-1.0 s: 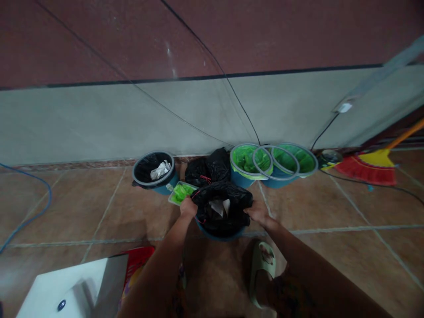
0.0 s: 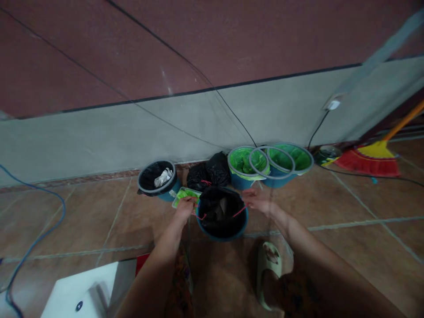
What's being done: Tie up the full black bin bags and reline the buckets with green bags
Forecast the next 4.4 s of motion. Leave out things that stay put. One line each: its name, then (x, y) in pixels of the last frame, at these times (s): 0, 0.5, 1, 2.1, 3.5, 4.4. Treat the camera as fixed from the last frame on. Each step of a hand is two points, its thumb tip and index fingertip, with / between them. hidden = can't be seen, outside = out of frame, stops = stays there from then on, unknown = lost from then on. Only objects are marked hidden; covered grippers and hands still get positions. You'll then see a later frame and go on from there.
left hand: (195, 200)/(198, 201) (212, 201)/(216, 203) (224, 201)/(227, 201) (226, 208)/(227, 197) (222, 197)/(220, 213) (216, 191)/(220, 199)
right hand: (242, 199)/(242, 195) (229, 192)/(225, 186) (228, 185)/(228, 182) (216, 195)/(212, 192) (223, 201)/(221, 206) (225, 196)/(221, 200)

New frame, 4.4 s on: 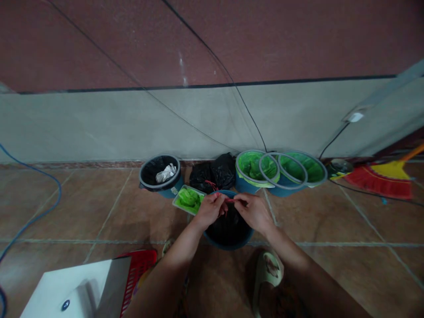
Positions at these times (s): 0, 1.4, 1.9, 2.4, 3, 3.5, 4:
left hand: (226, 195)/(230, 204) (219, 205)/(221, 211) (224, 201)/(227, 207) (231, 213)/(232, 214) (229, 210)/(230, 213) (232, 209)/(229, 209) (227, 211)/(229, 208)
right hand: (236, 202)/(231, 205) (238, 205)/(235, 211) (241, 203)/(238, 208) (233, 206)/(230, 210) (236, 207)/(232, 212) (242, 211)/(239, 216) (242, 213)/(236, 212)

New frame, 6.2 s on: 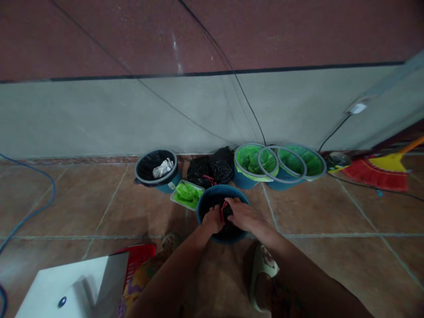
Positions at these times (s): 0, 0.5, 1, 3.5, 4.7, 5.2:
black bin bag with red drawstring: (227, 221) (228, 220) (229, 206) (198, 165) stops
green bin bag: (187, 193) (187, 193) (187, 193) (174, 193) (200, 175) (219, 160)
left hand: (225, 222)/(220, 209) (223, 218)/(225, 213) (220, 209)/(218, 197) unknown
right hand: (230, 217)/(226, 200) (225, 217)/(223, 216) (223, 193)/(219, 196) (192, 179)/(193, 176) (206, 163)/(202, 161) (230, 147)/(226, 145)

